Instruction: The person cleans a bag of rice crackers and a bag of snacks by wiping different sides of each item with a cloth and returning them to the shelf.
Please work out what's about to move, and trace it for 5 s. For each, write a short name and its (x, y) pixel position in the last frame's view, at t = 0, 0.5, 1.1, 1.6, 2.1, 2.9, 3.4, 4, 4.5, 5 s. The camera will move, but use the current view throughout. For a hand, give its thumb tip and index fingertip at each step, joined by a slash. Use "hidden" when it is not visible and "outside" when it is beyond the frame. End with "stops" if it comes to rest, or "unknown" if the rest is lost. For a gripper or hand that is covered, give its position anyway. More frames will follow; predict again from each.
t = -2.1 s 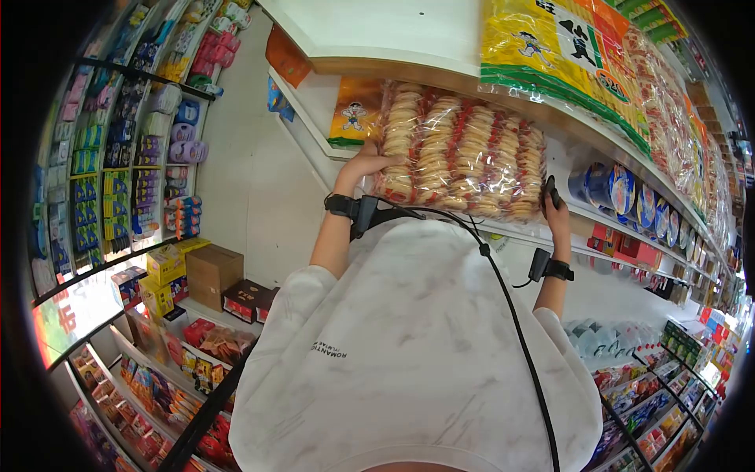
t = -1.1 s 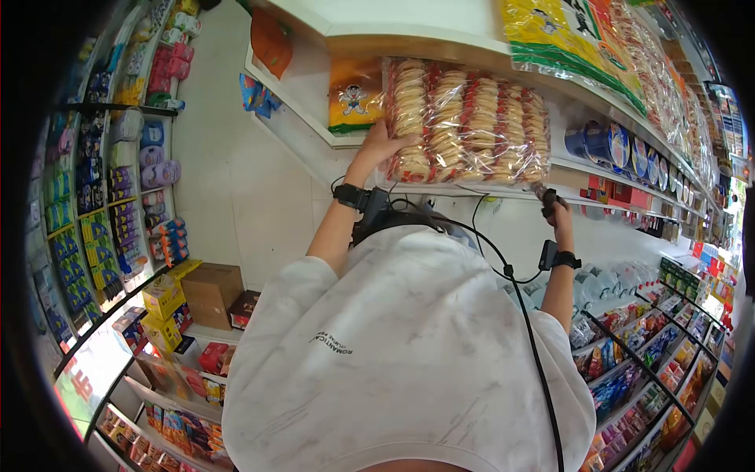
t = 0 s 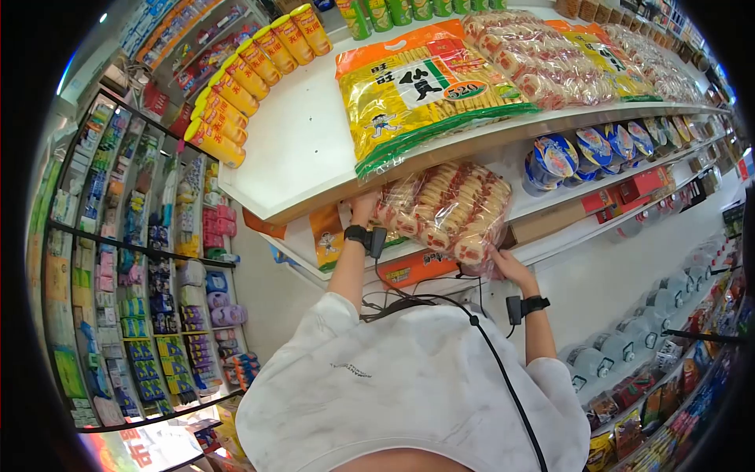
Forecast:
clear bag of round rice crackers: (446, 210) (463, 216) (450, 218) (459, 231) (480, 244) (466, 252) (421, 267) (475, 256) (471, 218) (475, 191)
pink and dark gray cloth: (486, 264) (482, 281) (501, 254) (513, 283) (523, 311) (503, 315) (463, 320) (525, 317) (507, 271) (498, 225)
left hand: (379, 182)/(371, 180) (413, 185)/(408, 180) (424, 227)/(415, 215) (413, 221)/(424, 226) (434, 215)/(463, 237) (462, 261)/(477, 266) (417, 263)/(442, 264) (430, 246)/(445, 245) (439, 217)/(445, 213) (423, 208)/(425, 204)
right hand: (491, 246)/(493, 264) (487, 261)/(488, 277) (493, 227)/(497, 238) (493, 267)/(508, 265) (499, 307)/(518, 287) (495, 339)/(501, 316) (454, 336)/(461, 315) (512, 308)/(522, 301) (499, 254)/(498, 256) (490, 209)/(491, 216)

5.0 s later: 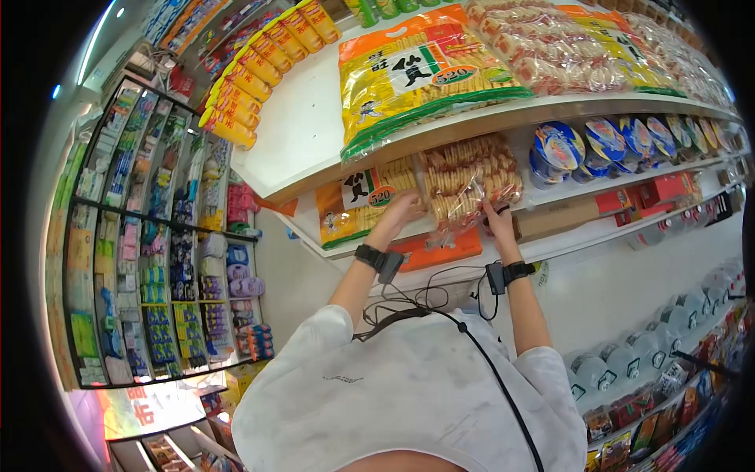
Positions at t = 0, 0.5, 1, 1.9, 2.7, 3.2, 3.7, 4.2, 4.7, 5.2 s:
yellow and orange senbei snack bag: (366, 197) (366, 197) (366, 197) (366, 197) (355, 205) (333, 206) (316, 251) stops
pink and dark gray cloth: (493, 216) (476, 237) (476, 248) (443, 228) (434, 354) (417, 349) (329, 248) (347, 230) (322, 241) (354, 221)
left hand: (414, 194)/(419, 190) (300, 254)/(312, 247) (252, 318)/(262, 310) (276, 268)/(287, 264) (318, 220)/(325, 224) (298, 226)/(303, 209) (283, 282)/(294, 266) (285, 289)/(294, 273) (283, 281)/(294, 264) (282, 277)/(296, 261)
right hand: (485, 199)/(487, 206) (483, 213)/(480, 227) (483, 232)/(479, 236) (438, 216)/(443, 219) (444, 353)/(444, 359) (425, 347)/(427, 351) (323, 254)/(333, 235) (347, 229)/(353, 218) (327, 253)/(324, 236) (361, 235)/(357, 218)

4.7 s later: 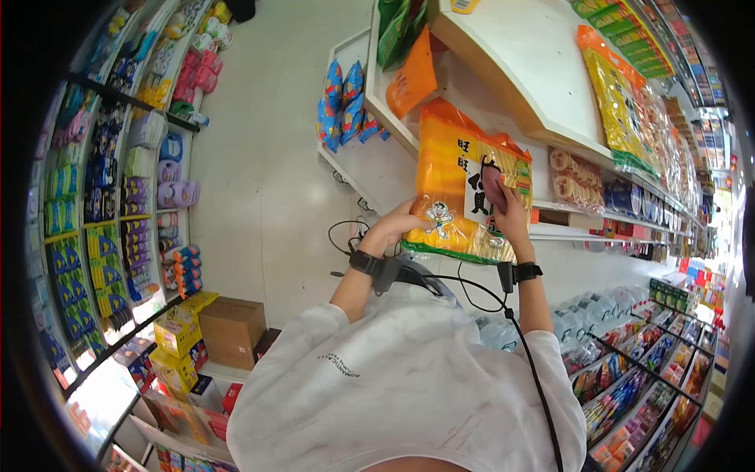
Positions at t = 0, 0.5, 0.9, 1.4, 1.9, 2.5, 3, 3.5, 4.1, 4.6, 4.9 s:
yellow and orange senbei snack bag: (472, 186) (478, 190) (471, 190) (475, 189) (486, 186) (475, 192) (475, 192) (479, 200) (490, 194) stops
pink and dark gray cloth: (492, 186) (534, 182) (523, 151) (540, 176) (519, 165) (484, 160) (522, 169) (527, 186) (482, 182) (478, 207) (482, 158)
left hand: (436, 226)/(438, 201) (435, 220)/(438, 196) (430, 226)/(425, 203) (439, 189)/(419, 183) (456, 191)/(453, 175) (450, 189)/(448, 180) (454, 193)/(448, 185) (452, 185)/(453, 181) (460, 174)/(467, 175) (461, 169)/(479, 172) (461, 165)/(477, 166)
right hand: (498, 203)/(502, 183) (539, 199)/(544, 183) (534, 161)/(531, 144) (547, 194)/(551, 177) (507, 175)/(518, 159) (477, 167)/(480, 158) (511, 177)/(511, 172) (520, 198)/(525, 186) (486, 196)/(485, 173) (493, 213)/(485, 194) (493, 162)/(493, 143)

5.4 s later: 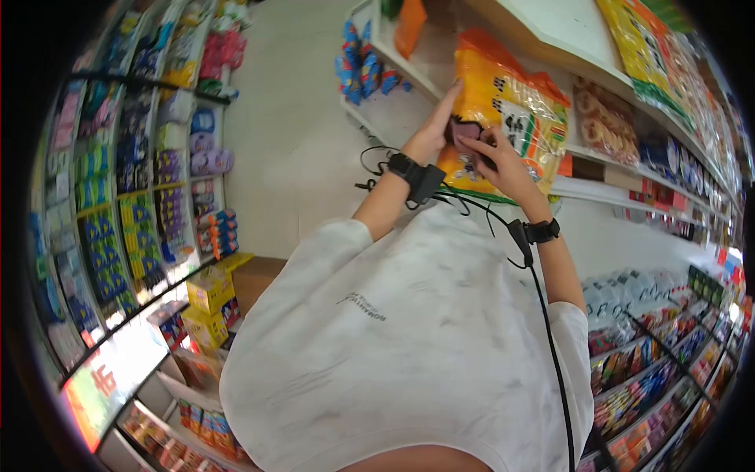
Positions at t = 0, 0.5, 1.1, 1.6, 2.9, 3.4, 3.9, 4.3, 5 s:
pink and dark gray cloth: (468, 138) (580, 219) (592, 228) (574, 218) (518, 205) (493, 198) (488, 196) (491, 198) (464, 186)
left hand: (457, 81)/(477, 89) (476, 92)/(475, 82) (559, 181)/(558, 173) (562, 225)/(565, 212) (502, 189)/(504, 178) (453, 161)/(467, 128) (451, 190)/(479, 148) (433, 173)/(452, 161) (436, 157)/(437, 153)
right hand: (481, 162)/(466, 141) (587, 222)/(590, 214) (605, 244)/(610, 225) (575, 237)/(597, 208) (547, 219)/(552, 205) (538, 250)/(550, 234) (524, 232)/(538, 220) (549, 213)/(552, 207) (513, 193)/(521, 183)

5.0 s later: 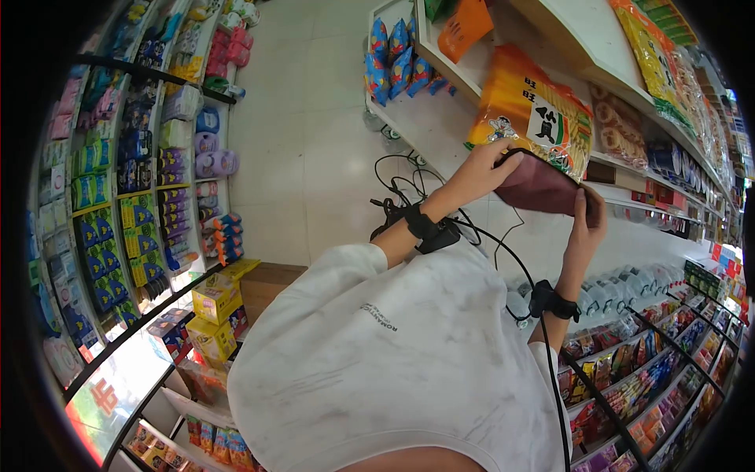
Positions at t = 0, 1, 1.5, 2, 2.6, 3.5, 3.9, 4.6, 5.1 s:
pink and dark gray cloth: (539, 186) (526, 222) (568, 229) (570, 257) (577, 153) (500, 136) (491, 126) (580, 177) (564, 205)
left hand: (520, 159)/(516, 155) (528, 204)/(531, 194) (578, 210)/(568, 204) (569, 243)/(568, 228) (480, 117)/(473, 122) (484, 95)/(500, 110) (485, 100)/(495, 113) (490, 129)/(488, 128) (477, 122)/(479, 122)
right hand: (578, 194)/(582, 185) (538, 225)/(546, 225) (558, 270)/(563, 259) (583, 266)/(580, 244) (573, 161)/(578, 153) (507, 159)/(498, 132) (496, 151)/(489, 125) (576, 185)/(577, 182) (567, 194)/(561, 199)

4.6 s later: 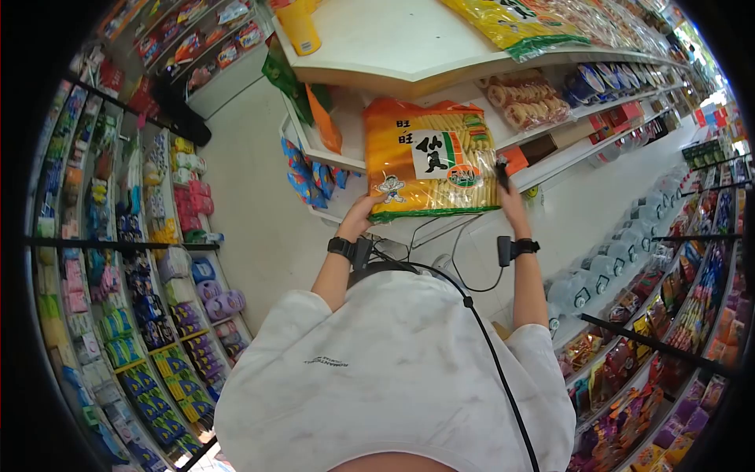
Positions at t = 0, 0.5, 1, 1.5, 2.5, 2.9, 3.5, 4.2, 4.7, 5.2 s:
pink and dark gray cloth: (503, 173) (502, 210) (508, 205) (497, 110) (470, 114) (437, 114) (422, 145) (431, 145) (383, 151) (501, 188)
right hand: (502, 185)/(504, 180) (494, 200)/(498, 206) (511, 200)/(510, 202) (501, 113)/(505, 106) (450, 117)/(453, 109) (426, 119)/(424, 110) (418, 165)/(409, 152) (444, 160)/(429, 146) (388, 173)/(378, 160) (497, 190)/(497, 193)

